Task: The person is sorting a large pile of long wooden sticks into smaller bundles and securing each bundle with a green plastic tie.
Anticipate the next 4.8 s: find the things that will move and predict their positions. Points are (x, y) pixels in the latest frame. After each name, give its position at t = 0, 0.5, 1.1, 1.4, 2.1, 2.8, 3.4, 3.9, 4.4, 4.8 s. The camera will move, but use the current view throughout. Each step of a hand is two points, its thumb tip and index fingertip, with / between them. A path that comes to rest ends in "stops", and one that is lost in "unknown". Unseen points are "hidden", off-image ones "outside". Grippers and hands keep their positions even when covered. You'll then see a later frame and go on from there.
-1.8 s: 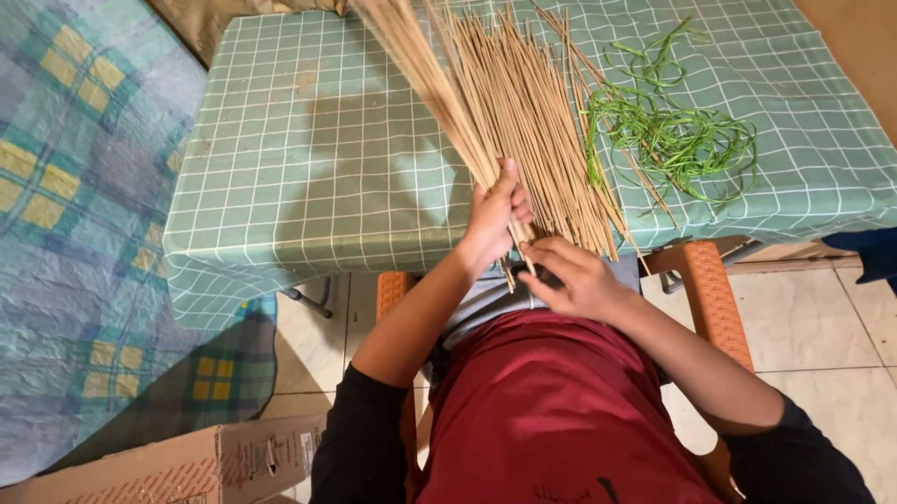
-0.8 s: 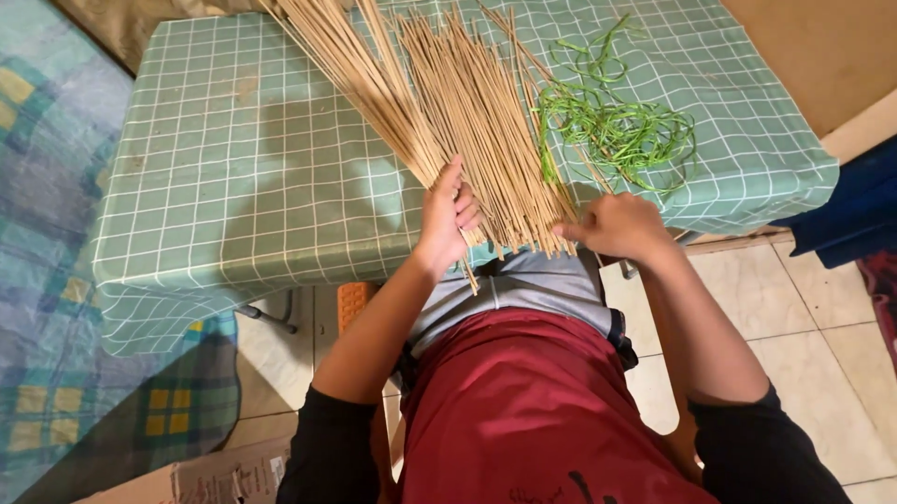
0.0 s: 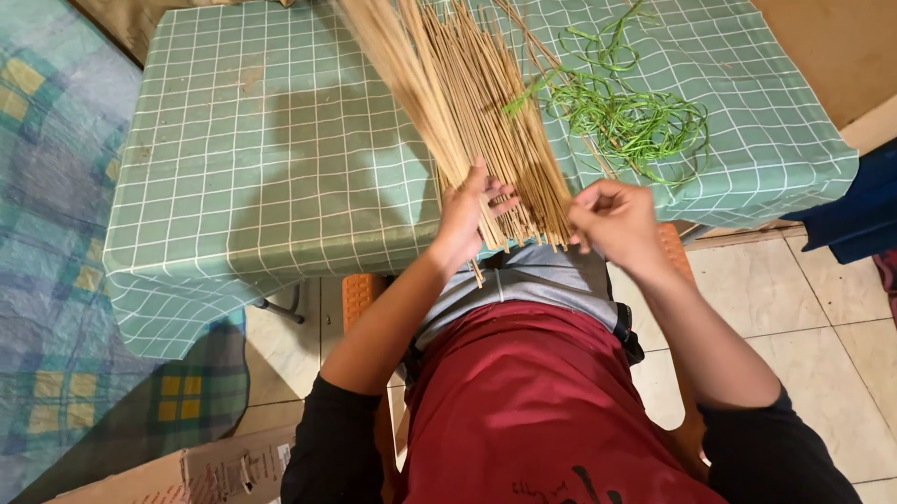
bundle of long wooden sticks: (423, 104) (444, 111) (416, 112) (419, 111) (408, 108) (409, 114) (416, 123) (448, 121) (402, 112) (395, 113)
green plastic tie: (527, 94) (500, 67) (474, 81) stops
single long wooden stick: (526, 119) (473, 137) (385, 172) (443, 120) hidden hidden hidden hidden hidden hidden
left hand: (477, 159)/(490, 182) (493, 168)/(491, 192) (466, 155)/(489, 187) (473, 170)/(465, 166) (441, 141)/(465, 181) (449, 141)/(470, 198) (457, 149)/(474, 195) (483, 158)/(490, 192) (451, 143)/(455, 171) (446, 142)/(450, 168)
right hand: (570, 209)/(574, 210) (517, 249)/(519, 243) (507, 222)/(507, 205) (513, 222)/(513, 204) (504, 289)/(500, 243) (515, 298)/(504, 246) (510, 273)/(517, 247) (511, 259)/(515, 247) (566, 215)/(588, 234) (536, 292)/(523, 295)

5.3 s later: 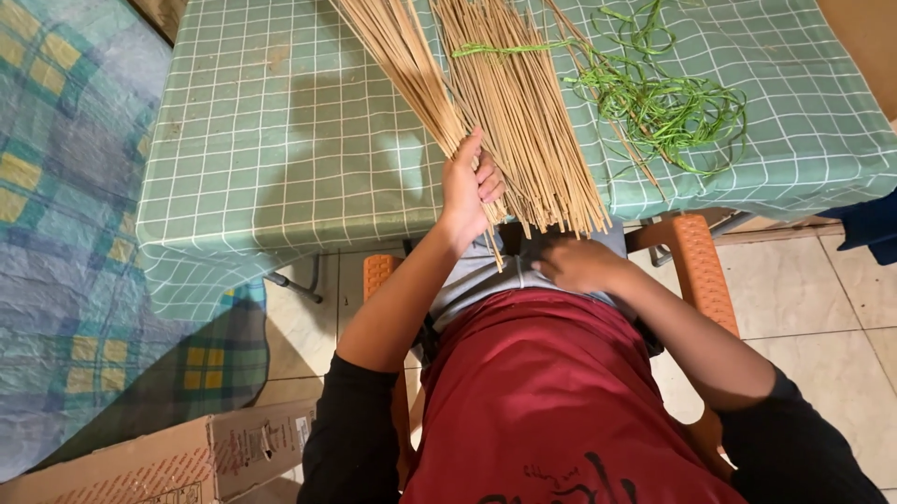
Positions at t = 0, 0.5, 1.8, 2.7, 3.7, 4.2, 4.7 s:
bundle of long wooden sticks: (425, 95) (423, 98) (419, 97) (427, 92) (438, 87) (450, 92) (433, 89)
single long wooden stick: hidden hidden (565, 123) (571, 98) (467, 97) hidden hidden
left hand: (472, 126)/(474, 152) (468, 124)/(470, 150) (463, 120)/(466, 146) (473, 124)/(474, 152) (493, 131)/(502, 168) (496, 133)/(497, 165) (480, 125)/(483, 154)
right hand: (536, 272)/(546, 273) (573, 253)/(555, 254) (587, 218)/(605, 223) (625, 169)/(626, 170) (528, 259)/(526, 254) (576, 203)/(600, 199) (616, 173)/(618, 174)

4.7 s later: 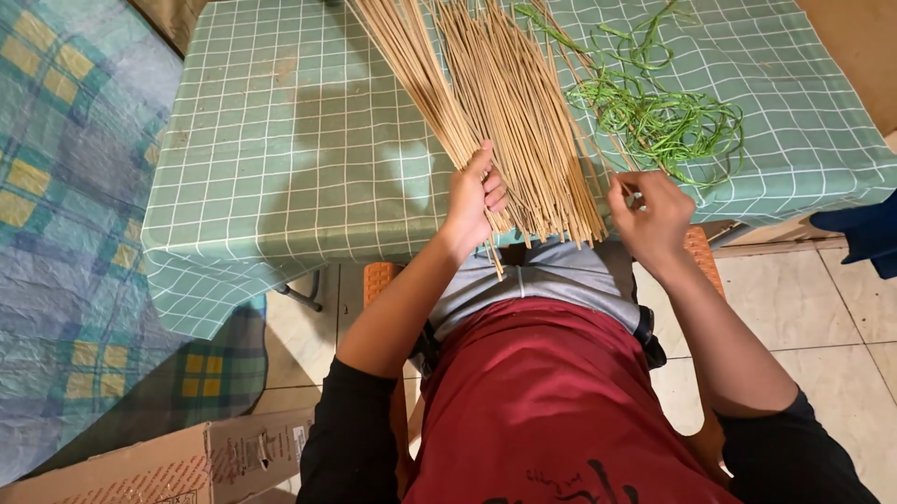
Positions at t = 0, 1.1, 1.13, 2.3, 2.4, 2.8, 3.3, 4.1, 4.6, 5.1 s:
bundle of long wooden sticks: (436, 101) (443, 105) (444, 104) (493, 109) (514, 101) (530, 83) (558, 96) (455, 181) (494, 173) (460, 83)
single long wooden stick: (575, 101) (472, 141) (473, 141) hidden hidden hidden hidden hidden hidden hidden
left hand: (482, 136)/(485, 164) (499, 148)/(490, 183) (501, 151)/(491, 186) (549, 179)/(520, 218) (559, 195)/(533, 231) (563, 211)/(538, 238) (546, 268)/(532, 292) (497, 338)/(482, 352) (511, 295)/(490, 314) (505, 210)/(482, 242)
right hand: (615, 184)/(617, 184) (530, 267)/(520, 251) (529, 271)/(522, 246) (562, 185)/(581, 137) (576, 141)/(605, 77) (492, 127)/(504, 80) (501, 175)/(541, 128) (629, 326)/(616, 331) (670, 308)/(673, 338) (641, 249)/(635, 269)

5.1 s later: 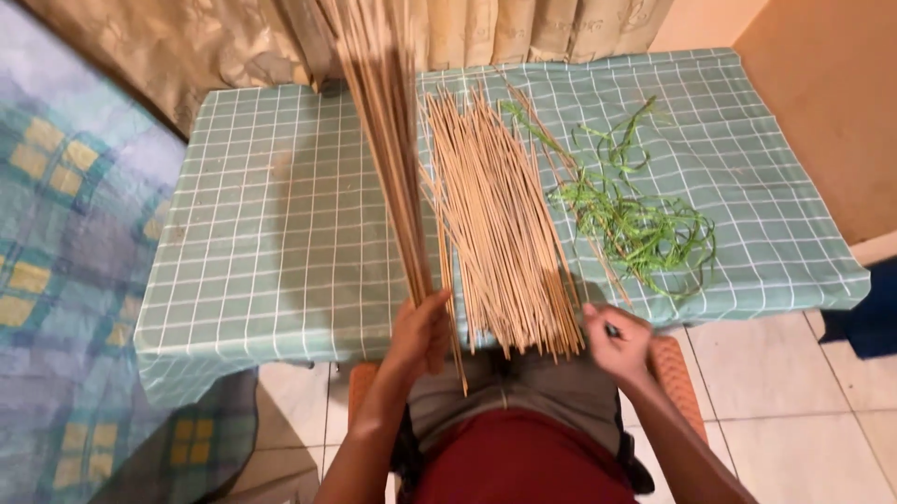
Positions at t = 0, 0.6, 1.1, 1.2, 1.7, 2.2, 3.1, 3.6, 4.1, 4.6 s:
bundle of long wooden sticks: (398, 175) (392, 164) (331, 241) (331, 240) (314, 252) (331, 251) (319, 230) (340, 228) (334, 253) (395, 230)
green plastic tie: (538, 134) (538, 134) (538, 134) (538, 134) (538, 134) (467, 307) (558, 214) (473, 250) (455, 227) (457, 230)
left hand: (451, 290)/(431, 323) (511, 243)/(510, 268) (474, 244)/(490, 243) (454, 241)/(473, 239) (402, 224)/(421, 222) (471, 261)/(491, 266) (370, 234)/(380, 247) (403, 236)/(411, 243) (409, 224)/(420, 209) (481, 211)/(507, 202)
right hand: (586, 311)/(583, 332) (512, 294)/(507, 244) (517, 270)/(506, 254) (523, 265)/(507, 241) (621, 217)/(625, 217) (503, 257)/(504, 264) (731, 153)/(731, 130) (578, 200)/(552, 173) (544, 205)/(523, 213) (522, 224)/(510, 254)

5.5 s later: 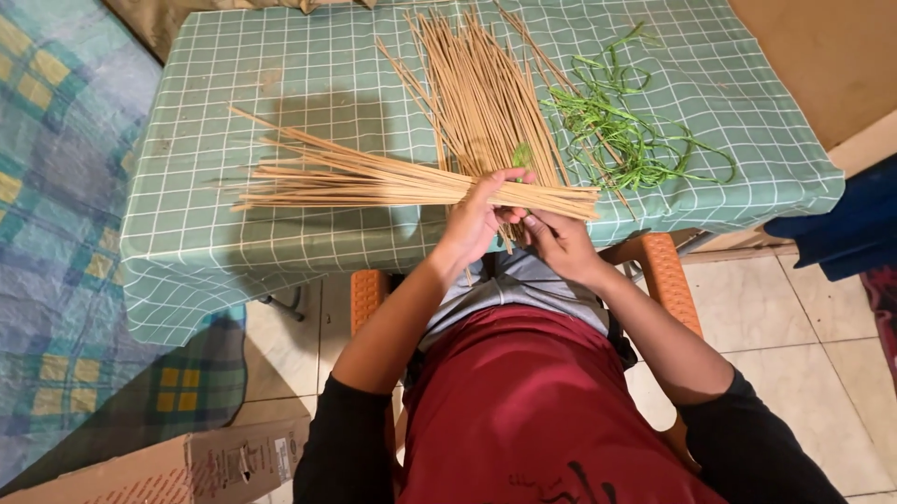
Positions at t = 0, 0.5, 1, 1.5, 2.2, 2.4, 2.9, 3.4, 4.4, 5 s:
bundle of long wooden sticks: (413, 183) (379, 180) (393, 184) (400, 185) (388, 178) (377, 184) (380, 189) (379, 170) (379, 159) (381, 140)
green plastic tie: (521, 158) (507, 195) (513, 188) (534, 203) (518, 199) (504, 176) (522, 192) (522, 214) (530, 185) (532, 174)
left hand: (498, 173)/(523, 167) (476, 167)/(494, 166) (482, 169)/(505, 172) (503, 190)/(523, 192) (487, 182)/(507, 186) (470, 159)/(494, 153) (489, 180)/(507, 171) (506, 194)/(508, 149) (515, 210)/(507, 170) (504, 202)/(487, 179)
right hand: (524, 213)/(516, 232) (538, 210)/(538, 214) (513, 216)/(506, 207) (542, 182)/(545, 175) (531, 191)/(531, 189) (519, 221)/(510, 217) (536, 174)/(539, 166) (533, 199)/(532, 189) (529, 204)/(538, 211) (528, 193)/(556, 204)

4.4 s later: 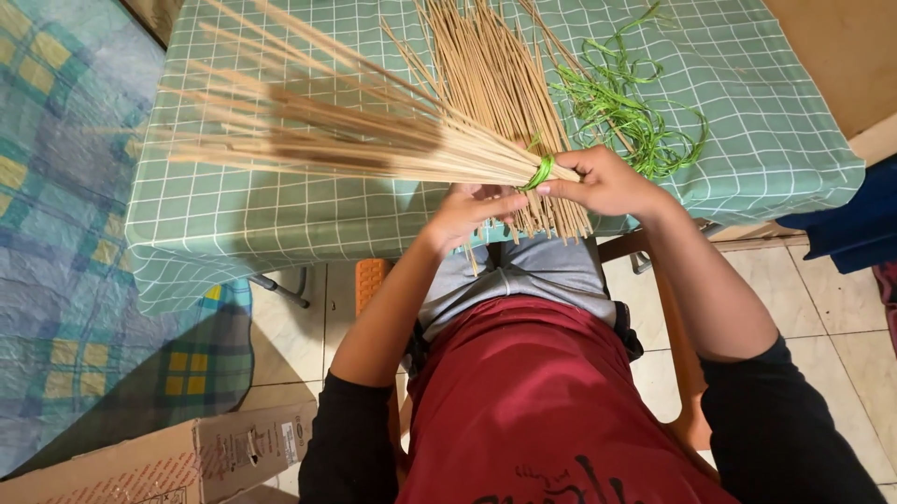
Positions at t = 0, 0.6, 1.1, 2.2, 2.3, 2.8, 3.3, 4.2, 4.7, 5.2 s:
bundle of long wooden sticks: (385, 144) (387, 124) (377, 134) (382, 95) (380, 110) (378, 122) (375, 101) (382, 109) (377, 139) (385, 171)
green plastic tie: (541, 172) (543, 161) (532, 159) (529, 153) (534, 158) (539, 171) (537, 161) (533, 168) (537, 171) (529, 186)
left hand: (525, 198)/(517, 157) (514, 190)/(496, 166) (520, 169)/(525, 165) (510, 171)/(518, 168) (515, 177)/(521, 167) (523, 194)/(525, 187) (503, 172)/(518, 157) (517, 181)/(521, 172) (521, 187)/(516, 201) (511, 175)/(514, 167)
right hand: (540, 192)/(550, 200) (539, 181)/(569, 192) (527, 186)/(557, 194) (536, 178)/(545, 180) (537, 181)/(547, 181) (535, 192)/(544, 193) (532, 182)/(533, 160) (527, 184)/(523, 158) (531, 188)/(530, 160) (524, 202)/(521, 178)

